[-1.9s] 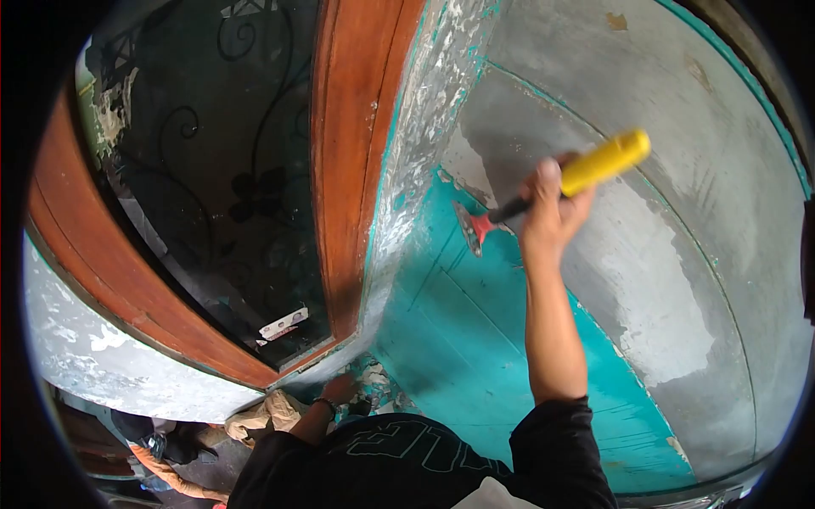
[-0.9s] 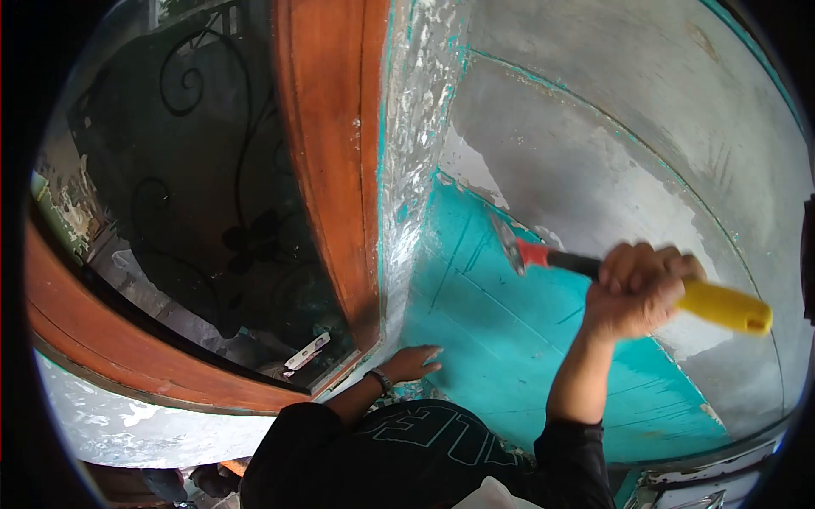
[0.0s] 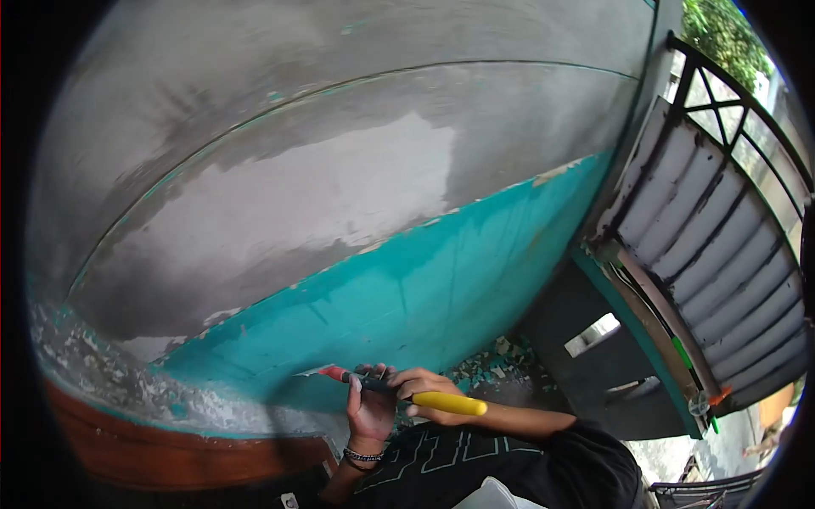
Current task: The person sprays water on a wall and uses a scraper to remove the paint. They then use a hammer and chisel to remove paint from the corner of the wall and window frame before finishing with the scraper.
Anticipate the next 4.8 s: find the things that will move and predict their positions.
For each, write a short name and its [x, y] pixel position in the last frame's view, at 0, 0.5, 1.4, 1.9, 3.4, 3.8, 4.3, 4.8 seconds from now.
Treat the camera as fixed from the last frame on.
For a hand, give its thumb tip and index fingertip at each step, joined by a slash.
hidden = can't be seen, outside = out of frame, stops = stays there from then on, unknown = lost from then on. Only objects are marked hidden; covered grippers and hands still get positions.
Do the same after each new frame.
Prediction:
long paint scraper with yellow handle and red neck: [386, 387] [525, 321] [572, 274] [626, 223] [649, 216] [645, 191] [619, 174] [616, 167]
left hand: [347, 379]/[367, 364] [536, 309]/[532, 305] [580, 287]/[562, 257] [577, 321]/[568, 297] [581, 284]/[569, 259] [500, 247]/[473, 221] [467, 380]/[434, 367] [474, 445]/[442, 444]
right hand: [411, 410]/[405, 392] [553, 372]/[544, 356] [556, 313]/[545, 301] [626, 238]/[617, 230] [639, 213]/[638, 196] [635, 191]/[629, 179] [605, 177]/[600, 162] [600, 172]/[595, 154]

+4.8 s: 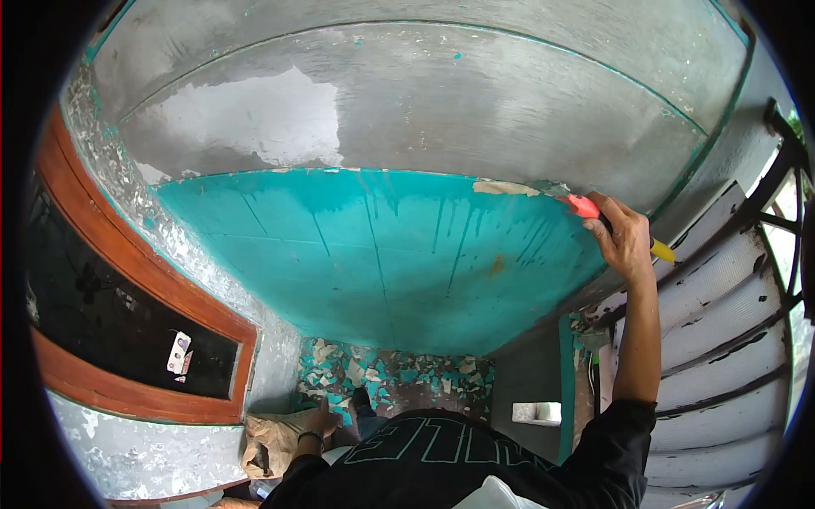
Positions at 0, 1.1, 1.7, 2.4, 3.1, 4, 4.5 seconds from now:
long paint scraper with yellow handle and red neck: [614, 225] [573, 205] [515, 197] [488, 198] [455, 199] [402, 190] [390, 184]
left hand: [341, 415]/[321, 394] [329, 422]/[311, 407] [324, 442]/[314, 435] [317, 428]/[299, 416] [331, 442]/[312, 435] [326, 446]/[307, 442] [324, 432]/[307, 427]
right hand: [583, 219]/[592, 196] [538, 203]/[545, 179] [485, 199]/[496, 170] [458, 203]/[461, 171] [428, 205]/[427, 172] [375, 196]/[376, 166] [359, 187]/[364, 158]

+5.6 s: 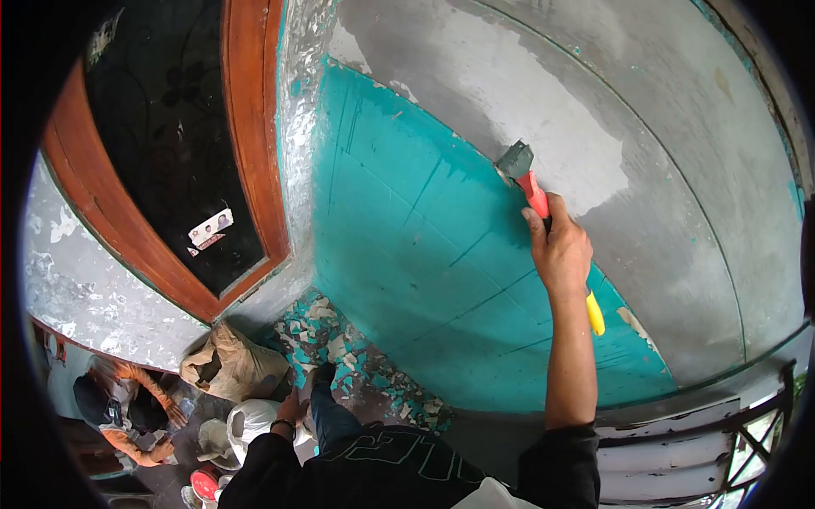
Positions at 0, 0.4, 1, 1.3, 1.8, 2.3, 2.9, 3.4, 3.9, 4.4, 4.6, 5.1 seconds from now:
long paint scraper with yellow handle and red neck: [555, 237] [548, 230] [535, 227] [534, 220] [522, 216] [482, 188] [403, 129] [370, 111] [328, 128] [249, 128] [245, 102] [253, 87]
left hand: [308, 400]/[292, 384] [306, 403]/[292, 389] [368, 309]/[370, 293] [519, 166]/[521, 189] [480, 147]/[495, 159] [468, 152]/[476, 165] [385, 95]/[397, 112] [353, 79]/[365, 94] [331, 88]/[334, 101] [268, 120]/[264, 109] [260, 101]/[252, 88] [257, 89]/[251, 75]
right hand: [527, 211]/[546, 201] [518, 204]/[535, 191] [503, 196]/[525, 193] [520, 203]/[533, 196] [554, 274]/[559, 274] [521, 248]/[537, 238] [441, 186]/[459, 180] [401, 162]/[420, 160] [332, 180]/[343, 171] [281, 116]/[278, 94] [284, 98]/[289, 87] [288, 78]/[289, 76]

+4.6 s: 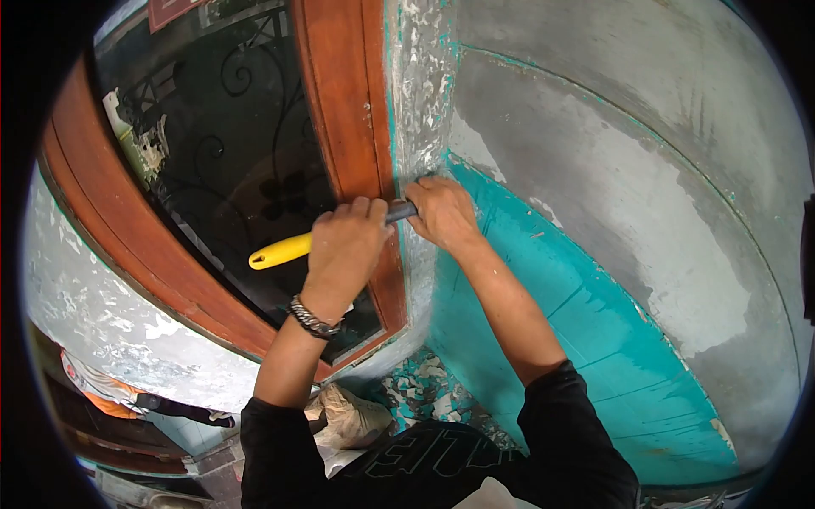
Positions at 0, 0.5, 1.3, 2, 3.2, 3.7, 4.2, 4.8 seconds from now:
long paint scraper with yellow handle and red neck: [369, 221] [373, 197] [378, 180] [391, 194] [389, 187] [398, 201] [400, 213] [427, 230]
left hand: [390, 226]/[377, 213] [380, 204]/[370, 186] [380, 188]/[373, 169] [394, 202]/[385, 181] [388, 197]/[380, 175] [398, 209]/[391, 190] unknown
right hand: [412, 210]/[417, 199] [412, 182]/[412, 179] [414, 178]/[415, 173] [421, 191]/[423, 186] [420, 186]/[420, 182] [429, 195]/[430, 192] [437, 206]/[440, 202] [456, 220]/[460, 216]

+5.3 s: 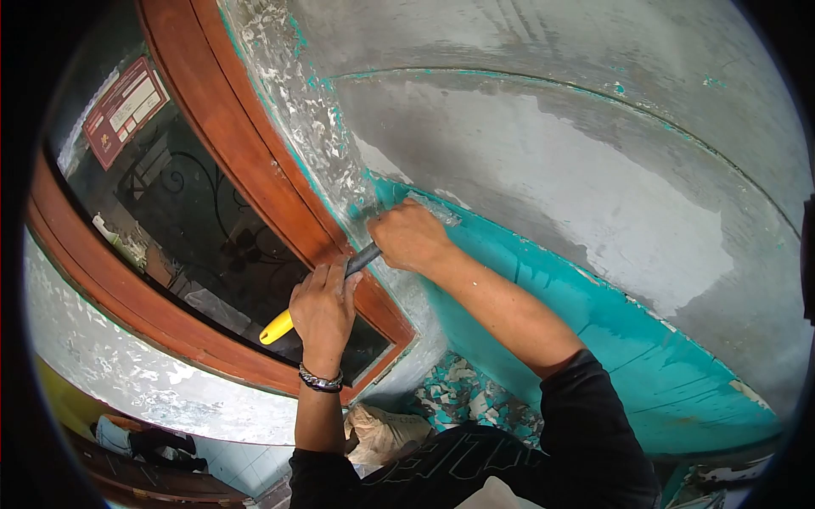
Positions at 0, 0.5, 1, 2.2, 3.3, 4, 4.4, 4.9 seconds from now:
long paint scraper with yellow handle and red neck: [359, 261] [404, 304] [507, 406] [428, 395] [355, 269] [365, 276] [370, 279] [384, 291]
left hand: [355, 276]/[341, 258] [389, 290]/[384, 273] [403, 191]/[393, 191] [345, 384]/[393, 377] [320, 308]/[314, 292] [329, 319]/[325, 303] [327, 326]/[325, 312] [335, 337]/[330, 319]
right hand: [390, 241]/[391, 238] [429, 277]/[431, 276] [512, 417]/[523, 415] [462, 371]/[467, 368] [381, 248]/[379, 242] [394, 253]/[388, 246] [400, 258]/[392, 249] [411, 267]/[411, 261]

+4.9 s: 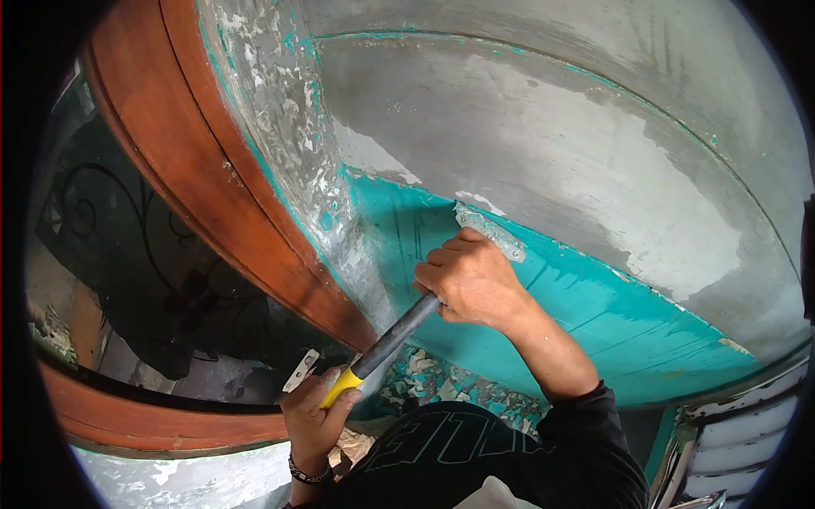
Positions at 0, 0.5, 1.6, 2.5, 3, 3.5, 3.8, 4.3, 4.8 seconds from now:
long paint scraper with yellow handle and red neck: [407, 323] [433, 340] [507, 365] [570, 388] [644, 413] [618, 451] [645, 468] [646, 468] [635, 447]
left hand: [355, 390]/[339, 369] [372, 405]/[360, 383] [442, 434]/[426, 411] [504, 444]/[493, 422] [584, 430]/[592, 400] [624, 354]/[634, 320] [653, 331]/[663, 287] [664, 360]/[692, 326] [524, 296]/[493, 263]
right hand: [435, 289]/[438, 282] [471, 303]/[472, 297] [539, 332]/[544, 326] [602, 357]/[607, 352] [664, 385]/[677, 392] [605, 451]/[607, 460] [634, 457]/[636, 471] [635, 454]/[633, 467] [618, 439]/[616, 447]

